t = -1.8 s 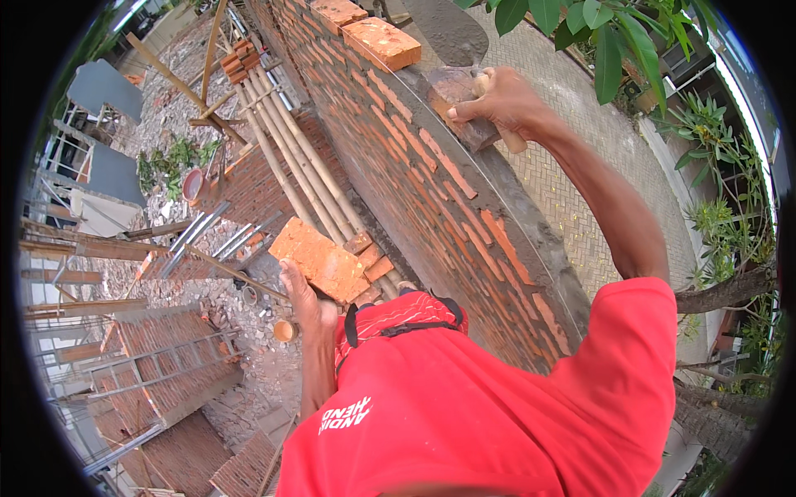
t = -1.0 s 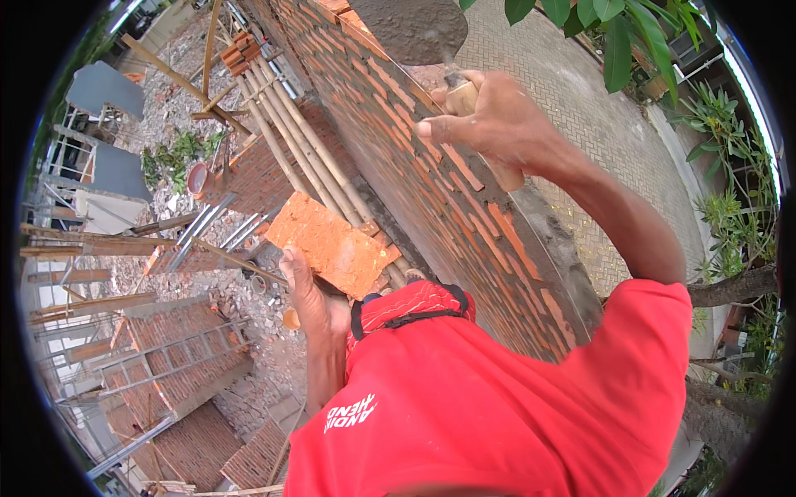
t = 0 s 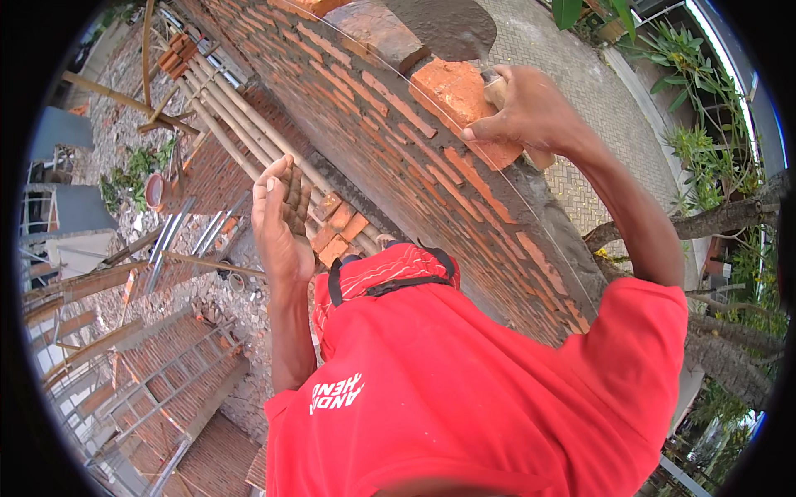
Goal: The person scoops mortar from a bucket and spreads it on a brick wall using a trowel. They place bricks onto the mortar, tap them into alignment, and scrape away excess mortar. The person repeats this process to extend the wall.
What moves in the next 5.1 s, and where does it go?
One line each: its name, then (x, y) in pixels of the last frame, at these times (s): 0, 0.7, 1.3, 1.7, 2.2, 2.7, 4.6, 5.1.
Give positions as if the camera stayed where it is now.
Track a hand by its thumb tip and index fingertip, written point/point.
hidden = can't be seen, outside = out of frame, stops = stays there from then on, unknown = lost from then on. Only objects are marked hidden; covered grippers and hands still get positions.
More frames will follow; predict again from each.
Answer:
steel trowel with wooden handle: (458, 35) outside outside outside outside outside outside (413, 19)
left hand: (271, 178)/(280, 160) (286, 23)/(281, 29) outside/(268, 7) (283, 3)/(272, 8) (292, 10)/(276, 11) (294, 9)/(279, 10) (327, 33)/(298, 24) (403, 77)/(336, 41)
right hand: (476, 133)/(492, 98) outside outside outside outside outside outside (510, 77)/(503, 43)

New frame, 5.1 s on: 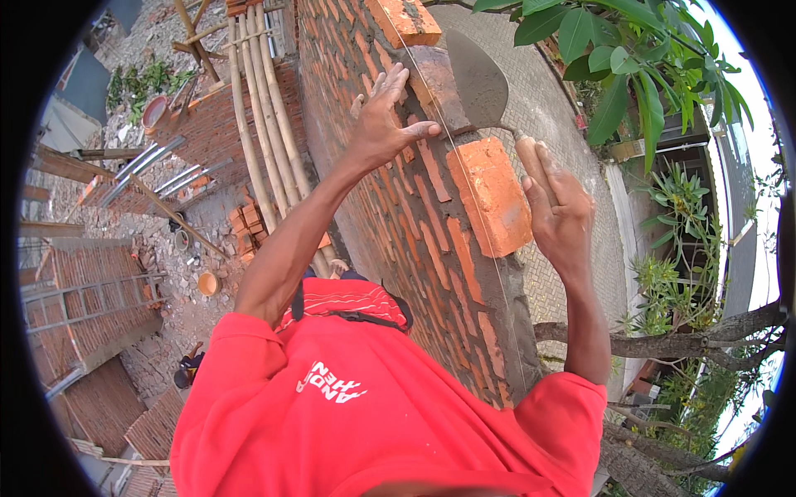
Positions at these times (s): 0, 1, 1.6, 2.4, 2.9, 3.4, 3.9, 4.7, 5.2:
steel trowel with wooden handle: (483, 93) (560, 144) (543, 195) (513, 156) (513, 157) (375, 200) (338, 45) (385, 170) (449, 294)
left hand: (443, 137)/(401, 72) (416, 149)/(390, 94) (430, 181)/(457, 150) (438, 168)/(457, 148) (445, 168)/(465, 147) (476, 56)/(487, 48) (454, 101)/(472, 89) (445, 101)/(467, 95) (447, 104)/(470, 99)
right hand: (535, 181)/(544, 150) (574, 240)/(598, 207) (557, 310)/(585, 274) (530, 260)/(552, 225) (523, 259)/(548, 231) (382, 259)/(400, 244) (329, 83)/(342, 85) (392, 224)/(410, 217) (445, 348)/(463, 346)

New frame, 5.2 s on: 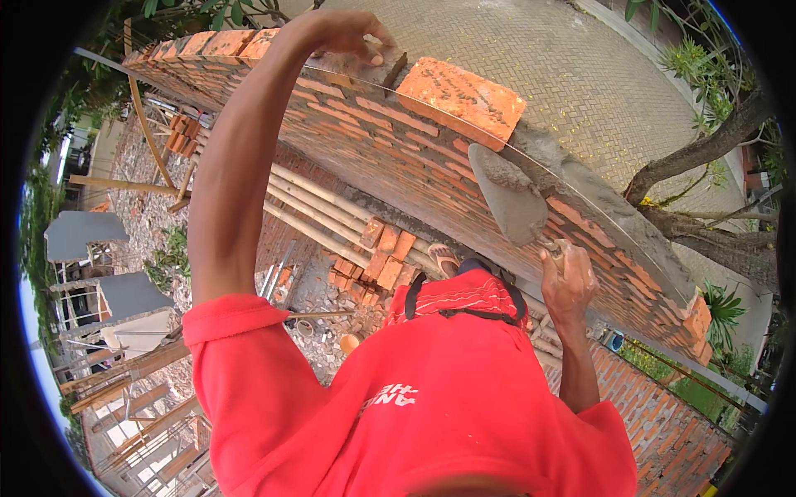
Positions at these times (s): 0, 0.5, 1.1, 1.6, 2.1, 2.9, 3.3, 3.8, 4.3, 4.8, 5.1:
steel trowel with wooden handle: (514, 205) (459, 87) (434, 93) (402, 16) (312, 45) (323, 44) (420, 83) (509, 110) (456, 46) (416, 71) (409, 75)
left hand: (373, 68)/(388, 47) (313, 72)/(287, 48) (398, 363)/(388, 361) (307, 308)/(289, 303) (402, 102)/(325, 50) (410, 120)/(338, 49) (403, 119)/(338, 47) (401, 106)/(332, 50) (317, 133)/(296, 121) (380, 329)/(377, 330) (380, 343)/(378, 346)
right hand: (545, 254)/(559, 242) (491, 169)/(480, 168) (479, 140)/(465, 160) (437, 40)/(444, 39) (334, 64)/(344, 66) (358, 64)/(370, 71) (471, 106)/(487, 112) (575, 133)/(586, 146) (513, 104)/(524, 86) (468, 112)/(442, 118) (446, 111)/(422, 113)

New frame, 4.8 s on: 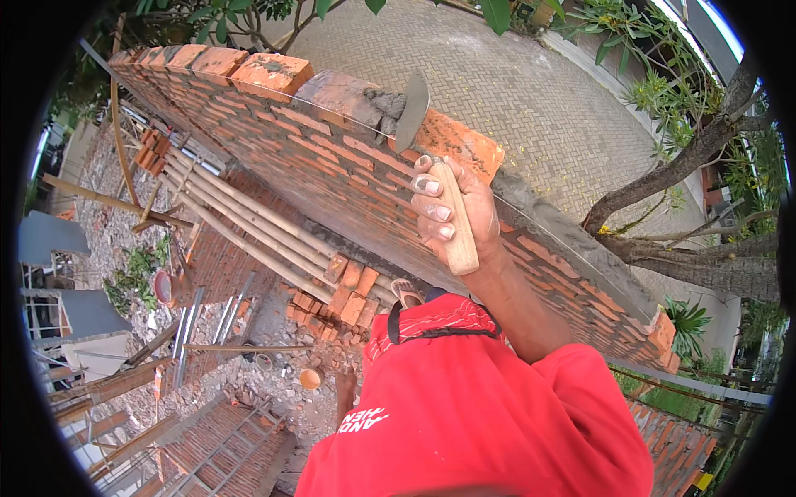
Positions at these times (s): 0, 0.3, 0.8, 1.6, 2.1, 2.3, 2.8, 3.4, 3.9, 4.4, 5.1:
steel trowel with wooden handle: (412, 118) (405, 121) (387, 120) (470, 152) (464, 164) (475, 138) (470, 134) (394, 198) (412, 194) (363, 190) (296, 142)
left hand: (348, 365)/(345, 365) (348, 378)/(346, 381) (328, 366)/(327, 364) (374, 142)/(371, 130) (375, 139)/(367, 119) (369, 139)/(347, 121) (382, 137)/(351, 118) (285, 216)/(279, 196) (303, 333)/(310, 333) (320, 374)/(325, 378) (323, 385)/(331, 386)
right hand: (455, 160)/(433, 165) (435, 157)/(415, 159) (407, 132)/(386, 135) (520, 164)/(538, 189) (521, 168)/(549, 183) (532, 151)/(558, 172) (519, 146)/(547, 177) (421, 252)/(436, 255) (416, 250)/(415, 261) (366, 249)/(372, 245) (287, 184)/(294, 190)

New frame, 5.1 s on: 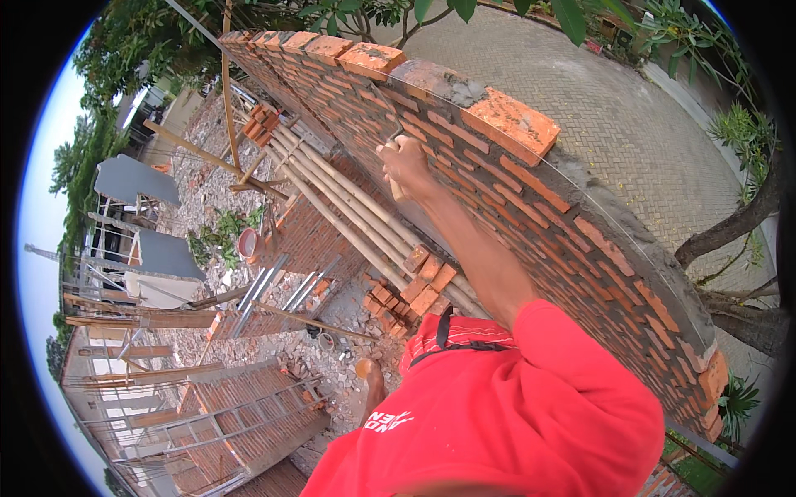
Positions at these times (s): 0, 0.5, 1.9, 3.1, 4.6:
steel trowel with wooden handle: (389, 114) (492, 174) (504, 320) (479, 225) (551, 121)
orange brick: hidden hidden (422, 307) (438, 310) (617, 198)
orange brick: hidden hidden hidden (411, 295) (366, 404)
left hand: (370, 357)/(378, 361) (397, 370)/(405, 375) (415, 306)/(414, 308) (431, 337)/(398, 318) (358, 432)/(349, 409)
right hand: (378, 146)/(383, 153) (494, 222)/(491, 224) (502, 337)/(504, 339) (454, 325)/(477, 273) (593, 190)/(600, 155)

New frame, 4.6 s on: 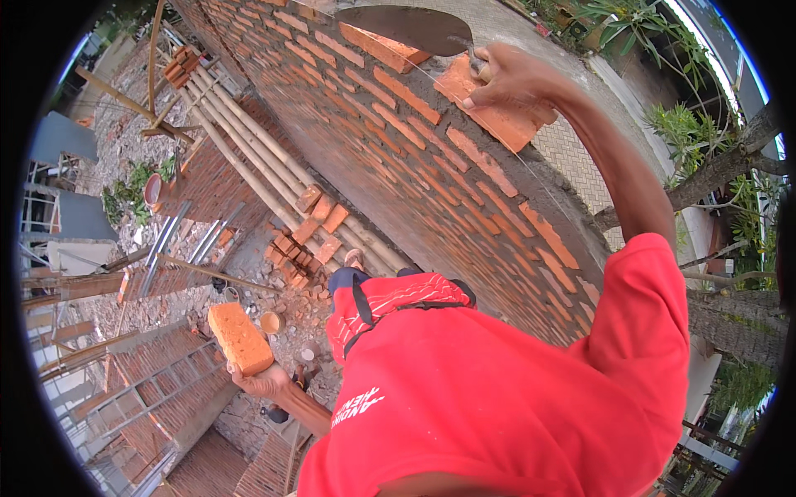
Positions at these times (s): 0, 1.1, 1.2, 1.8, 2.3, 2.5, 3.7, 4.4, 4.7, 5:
steel trowel with wooden handle: (429, 32) (689, 193) (689, 215) (672, 176) (597, 124) (580, 112) (642, 222) (622, 148) (561, 94) (538, 92)
orange brick: (240, 338) (396, 114) (417, 103) (603, 180) (572, 186) (561, 180) (565, 189) (553, 174) stops
left hand: (232, 369)/(225, 345) (350, 122)/(394, 80) (381, 101)/(407, 68) (596, 166)/(588, 131) (290, 119)/(296, 98) (308, 120)/(312, 91) (516, 181)/(571, 180) (434, 112)/(497, 77) (437, 98)/(497, 73) (439, 106)/(496, 70)
right hand: (470, 100)/(484, 72) (634, 231)/(644, 197) (631, 258)/(642, 227) (599, 210)/(622, 208) (573, 214)/(600, 197) (561, 209)/(586, 185) (612, 299)/(631, 283) (608, 239)/(639, 224) (566, 184)/(581, 163) (551, 183)/(574, 168)

